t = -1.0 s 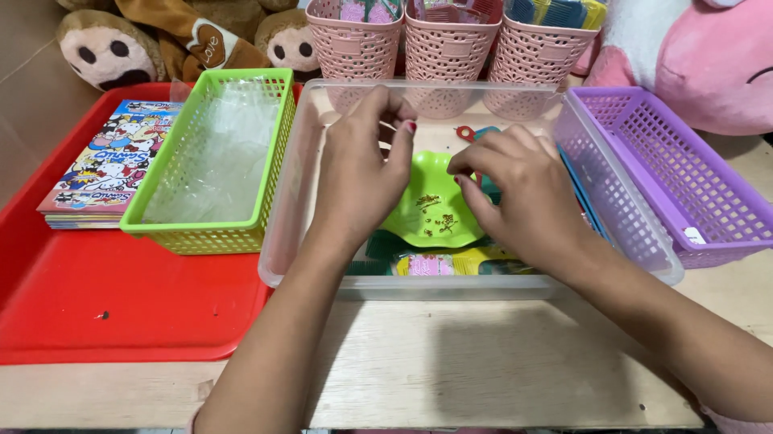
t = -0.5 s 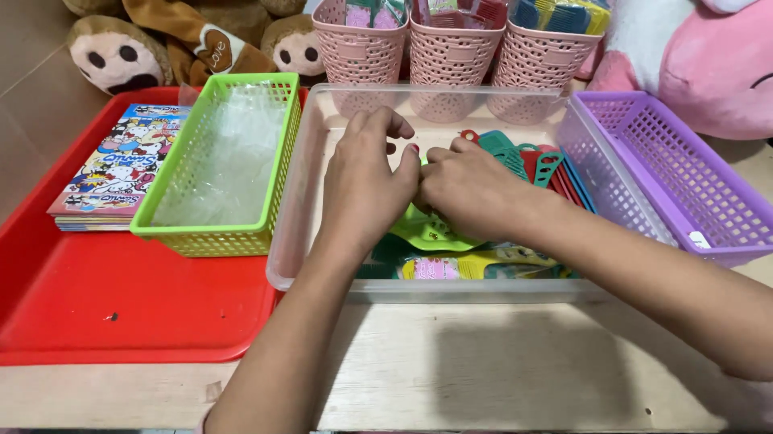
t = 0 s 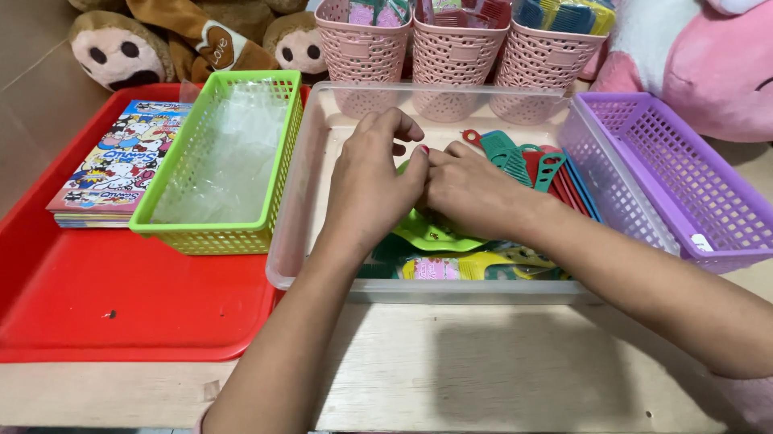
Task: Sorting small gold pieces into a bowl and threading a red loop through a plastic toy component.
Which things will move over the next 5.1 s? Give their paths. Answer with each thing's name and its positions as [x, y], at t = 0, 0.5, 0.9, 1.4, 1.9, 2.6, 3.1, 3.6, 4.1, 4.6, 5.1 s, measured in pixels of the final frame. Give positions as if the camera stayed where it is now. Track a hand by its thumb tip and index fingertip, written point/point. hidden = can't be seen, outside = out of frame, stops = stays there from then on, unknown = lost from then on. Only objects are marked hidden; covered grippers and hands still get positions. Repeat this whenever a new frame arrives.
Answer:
small gold piece: hidden hidden hidden [476, 137] [469, 149] [468, 155] [475, 167] [472, 168] [480, 166] [486, 152] [473, 133]
left hand: [419, 152]/[414, 138] [423, 150]/[420, 138] [424, 150]/[421, 139] [479, 148]/[481, 162] [463, 145]/[465, 143] [464, 159]/[466, 153] [472, 169]/[475, 166] [466, 171]/[476, 171] [477, 168]/[481, 168] [485, 154]/[481, 152] [466, 130]/[469, 130]
right hand: [428, 206]/[440, 206] [445, 201]/[445, 196] [434, 212]/[443, 204] [487, 128]/[482, 123] [475, 144]/[476, 139] [476, 149]/[474, 145] [482, 158]/[481, 153] [481, 162]/[480, 158] [487, 161]/[492, 155] [496, 150]/[501, 150] [487, 154]/[488, 124]

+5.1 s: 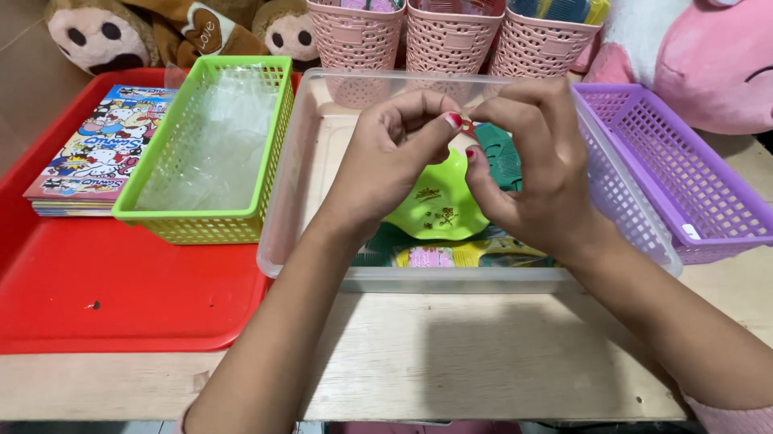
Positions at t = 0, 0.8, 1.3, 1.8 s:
small gold piece: [465, 121] [473, 121] [486, 137] [483, 131]
left hand: [458, 117]/[461, 117] [468, 122]/[470, 123] [468, 140]/[472, 137] [469, 135]/[468, 143]
right hand: [479, 142]/[480, 110] [488, 115]/[487, 111] [498, 139]/[503, 143] [484, 132]/[490, 130]

